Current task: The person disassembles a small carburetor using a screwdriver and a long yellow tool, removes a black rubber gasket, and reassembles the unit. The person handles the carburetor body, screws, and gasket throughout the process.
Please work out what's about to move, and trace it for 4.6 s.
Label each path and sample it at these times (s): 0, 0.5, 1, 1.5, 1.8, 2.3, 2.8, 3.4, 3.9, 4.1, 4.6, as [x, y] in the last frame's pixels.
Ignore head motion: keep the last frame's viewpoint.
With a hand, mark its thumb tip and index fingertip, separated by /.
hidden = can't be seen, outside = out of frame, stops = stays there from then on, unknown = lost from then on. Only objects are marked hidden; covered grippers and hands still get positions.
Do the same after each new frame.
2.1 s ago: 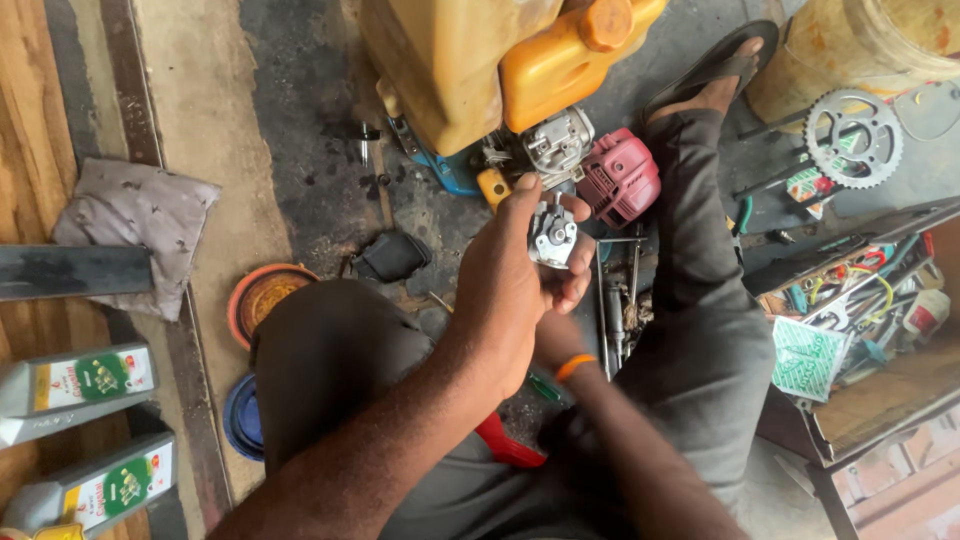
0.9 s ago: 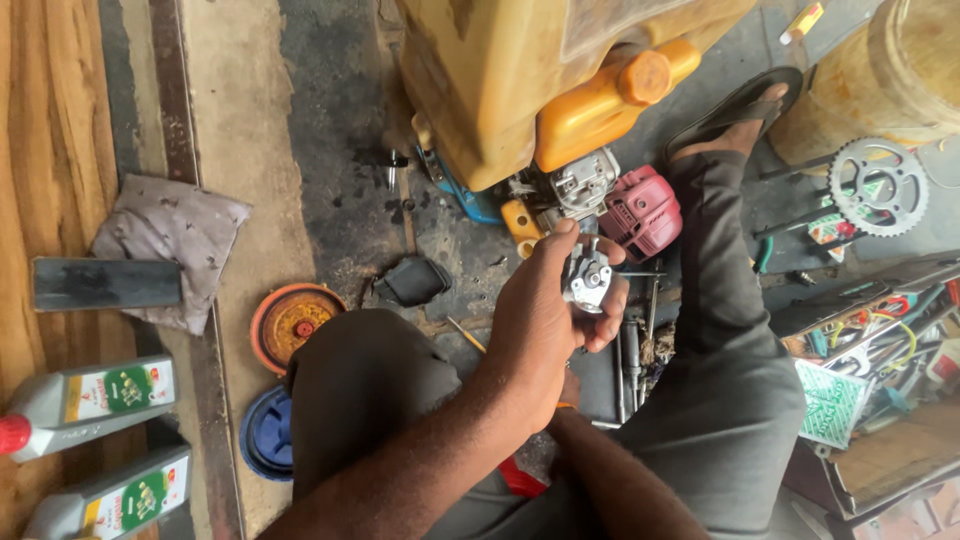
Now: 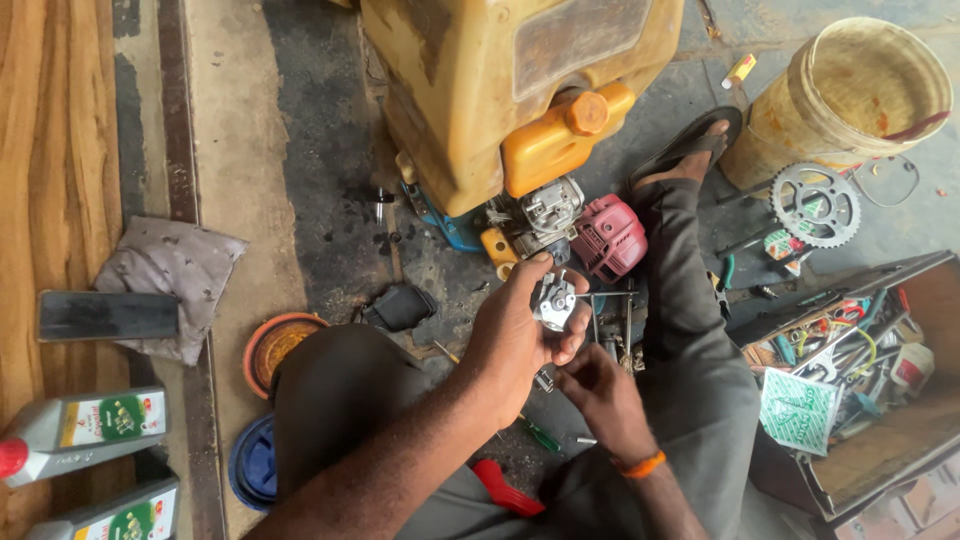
silver carburetor body: [554, 301] [618, 350] [624, 354] [626, 362] [627, 361] [623, 364] [615, 358] [622, 364] stops
small black round lever piece with metal pin: hidden [674, 391] [668, 383] [665, 383] [673, 376] [641, 370] [628, 360] [634, 365] stops
left hand: [543, 259]/[577, 289] [612, 309]/[641, 344] [619, 317]/[645, 351] [623, 323]/[648, 360] [625, 321]/[649, 357] [620, 323]/[644, 356] [610, 318]/[637, 350] [623, 320]/[644, 356] stops
right hand: [557, 379]/[567, 369] [675, 419]/[693, 399] [674, 411]/[685, 385] [678, 405]/[685, 379] [684, 397]/[690, 371] [653, 393]/[659, 365] [639, 385]/[647, 359] [652, 388]/[657, 362] stops

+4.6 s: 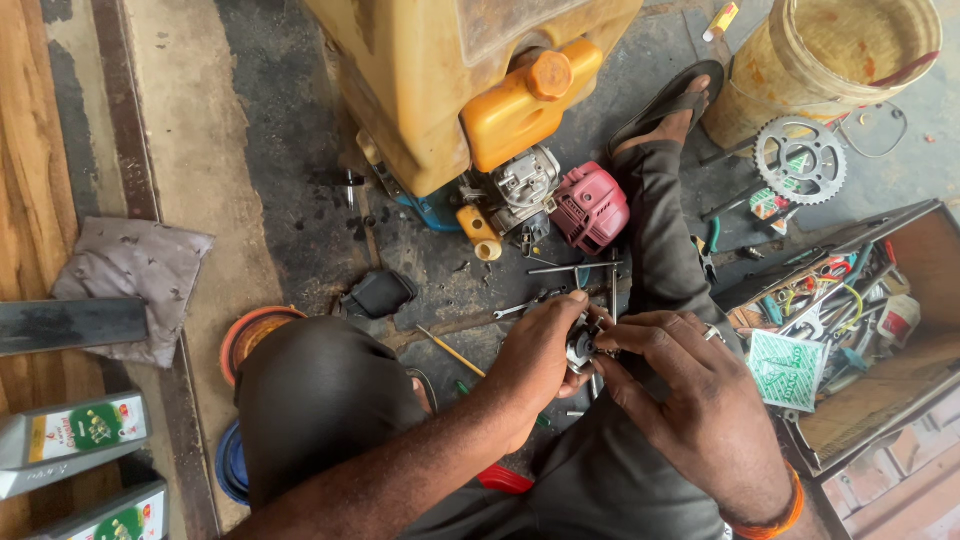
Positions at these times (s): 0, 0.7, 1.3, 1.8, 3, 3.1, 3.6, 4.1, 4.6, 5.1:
silver carburetor body: [579, 343] [575, 338] [559, 316] [559, 312] [569, 315] [569, 315] [566, 311] [566, 310] [574, 315] [578, 324]
small black round lever piece with metal pin: [586, 345] [617, 341] [585, 313] [571, 309] [581, 322] [581, 323] [576, 318] [575, 318] [583, 322] [647, 342]
left hand: [576, 299]/[604, 328] [562, 293]/[604, 312] [545, 284]/[573, 292] [548, 289]/[575, 291] [557, 293]/[586, 295] [557, 294]/[587, 296] [557, 293]/[585, 295] [554, 295]/[579, 292] [561, 293]/[587, 291] [561, 293]/[590, 300]
right hand: [604, 372]/[609, 336] [632, 374]/[642, 344] [581, 344]/[599, 327] [561, 337]/[583, 326] [562, 340]/[593, 311] [563, 341]/[594, 313] [559, 335]/[589, 302] [555, 331]/[584, 305] [569, 342]/[597, 305] [690, 348]/[650, 325]

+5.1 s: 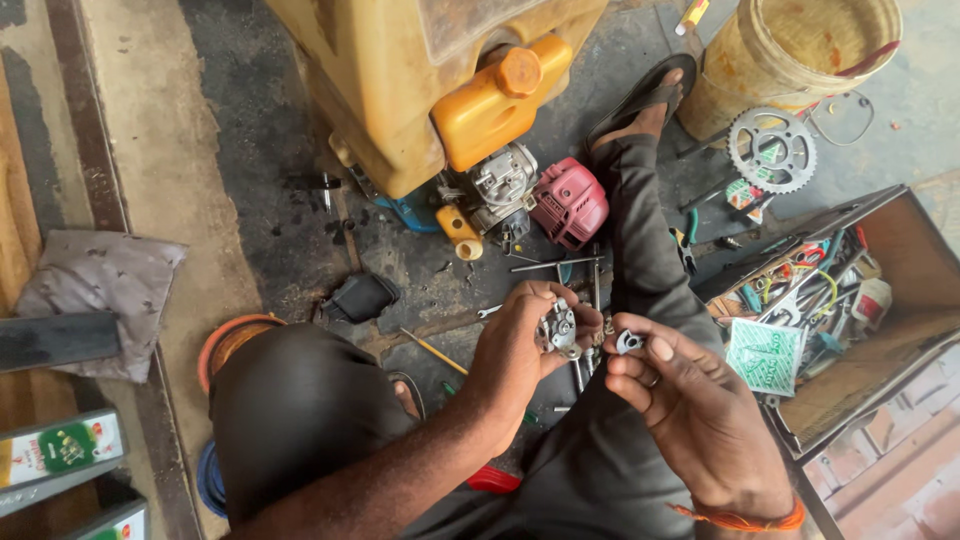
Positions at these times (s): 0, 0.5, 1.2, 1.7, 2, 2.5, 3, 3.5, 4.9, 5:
silver carburetor body: [558, 327] [571, 331] [572, 338] [575, 339] [580, 338] [584, 335] [589, 332] [590, 331] [583, 330] [583, 330]
small black round lever piece with metal pin: [627, 342] [633, 347] [611, 349] [594, 341] [596, 338] [602, 339] [630, 330] [612, 332] [632, 316] [630, 319]
left hand: [540, 296]/[570, 302] [558, 291]/[588, 308] [564, 290]/[600, 312] [570, 294]/[601, 312] [572, 295]/[601, 308] [576, 289]/[604, 306] [586, 291]/[613, 311] [585, 286]/[612, 306] [575, 287]/[602, 305] [575, 288]/[602, 304]
right hand: [669, 347]/[629, 325] [671, 353]/[645, 331] [630, 369]/[640, 335] [615, 356]/[621, 322] [616, 350]/[624, 317] [624, 348]/[629, 319] [650, 344]/[655, 309] [630, 347]/[638, 318] [663, 330]/[657, 312] [657, 334]/[656, 313]

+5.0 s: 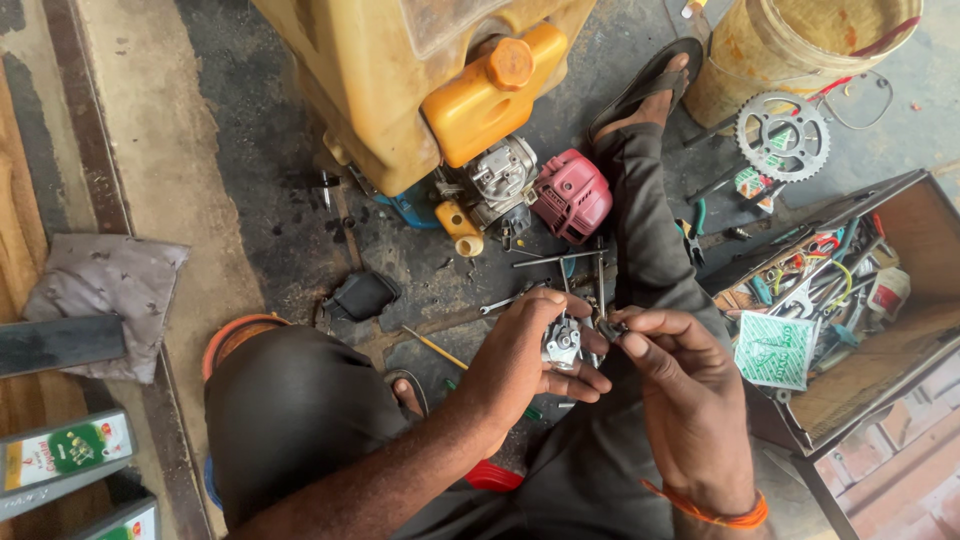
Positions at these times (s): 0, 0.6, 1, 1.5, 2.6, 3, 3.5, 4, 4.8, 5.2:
silver carburetor body: [561, 341] [551, 343] [557, 339] [558, 334] [542, 307] [538, 308] [556, 307] [553, 311] [543, 326] [569, 333]
small black round lever piece with metal pin: [610, 328] [598, 329] [613, 323] [632, 336] [638, 333] hidden hidden hidden hidden hidden
left hand: [551, 297]/[583, 312] [540, 299]/[573, 314] [544, 297]/[577, 312] [549, 295]/[577, 303] [519, 263]/[567, 276] [521, 274]/[566, 281] [513, 268]/[573, 270] [511, 270]/[570, 279] [498, 270]/[547, 303] [548, 298]/[581, 315]
right hand: [639, 344]/[638, 322] [626, 342]/[616, 320] [645, 327]/[623, 313] [659, 328]/[641, 313] [659, 310]/[632, 315] [609, 331]/[586, 345] [573, 349]/[573, 333] [568, 353]/[569, 330] [569, 353]/[566, 345] [598, 324]/[595, 313]

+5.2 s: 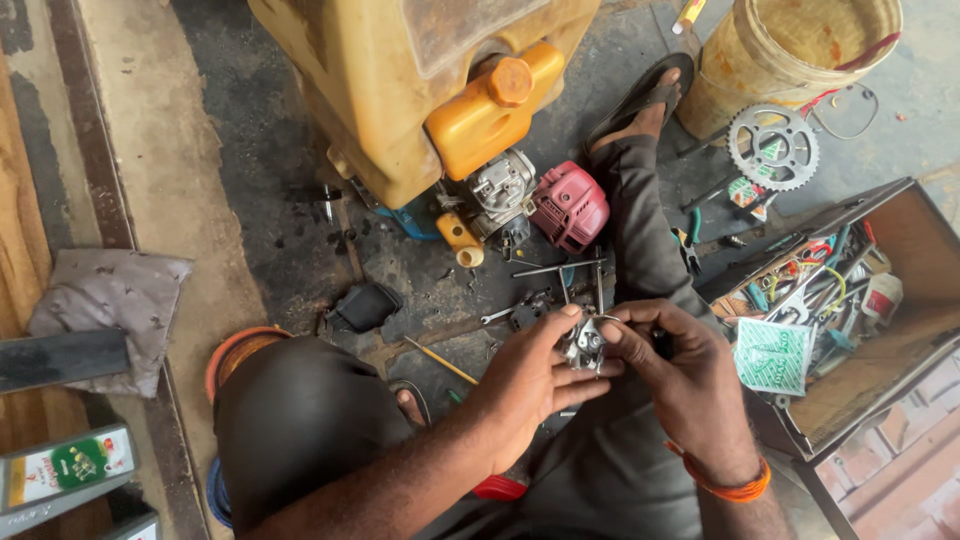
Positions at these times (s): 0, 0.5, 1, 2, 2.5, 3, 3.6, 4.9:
silver carburetor body: [585, 342] [589, 349] [574, 309] [585, 298] [586, 299] [592, 318] [600, 310] [601, 303]
left hand: [565, 309]/[595, 325] [583, 315]/[609, 336] [564, 285]/[589, 298] [567, 278]/[597, 295] [566, 278]/[599, 294] [585, 290]/[611, 283] [584, 290]/[612, 285] [585, 285]/[619, 277]
right hand: [614, 334]/[609, 323] [609, 328]/[604, 315] [601, 332]/[597, 315] [566, 371]/[553, 357] [567, 370]/[558, 361] [564, 367]/[557, 353] [568, 360]/[561, 356] [571, 364]/[565, 357]

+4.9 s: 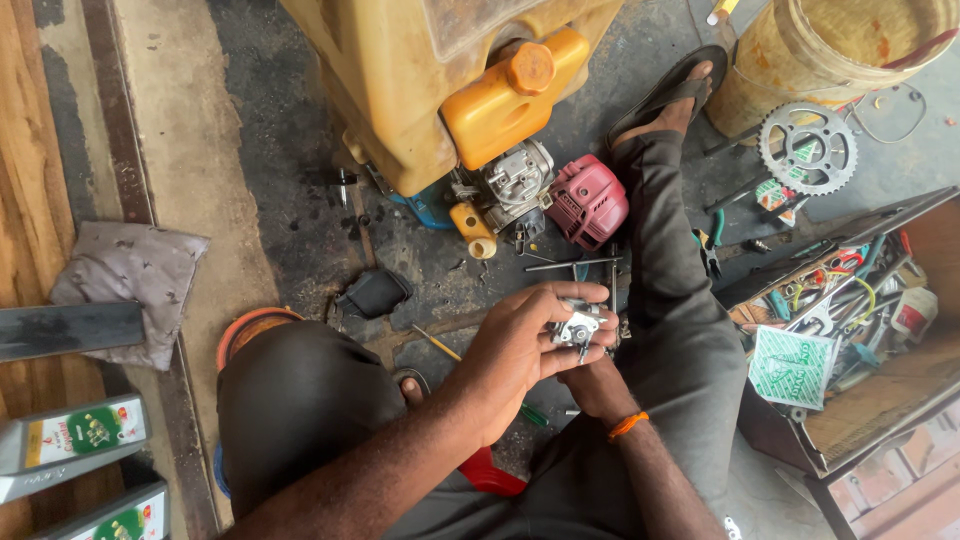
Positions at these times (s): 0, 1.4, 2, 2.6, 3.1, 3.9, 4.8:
silver carburetor body: [578, 324] [565, 338] [564, 335] [575, 328] [562, 327] [575, 349] [577, 356]
small black round lever piece with metal pin: hidden hidden hidden hidden [615, 363] [602, 353] [586, 354]
left hand: [561, 305]/[601, 297] [548, 313]/[581, 312] [549, 327]/[579, 310] [562, 317]/[585, 302] [548, 312]/[573, 301] [561, 335]/[588, 324] [560, 350]/[591, 328]
right hand: [561, 373]/[555, 366] [563, 351]/[552, 337] [557, 360]/[543, 348] [587, 352]/[572, 337] [640, 372]/[624, 350] [621, 376]/[632, 355] [599, 379]/[597, 360]

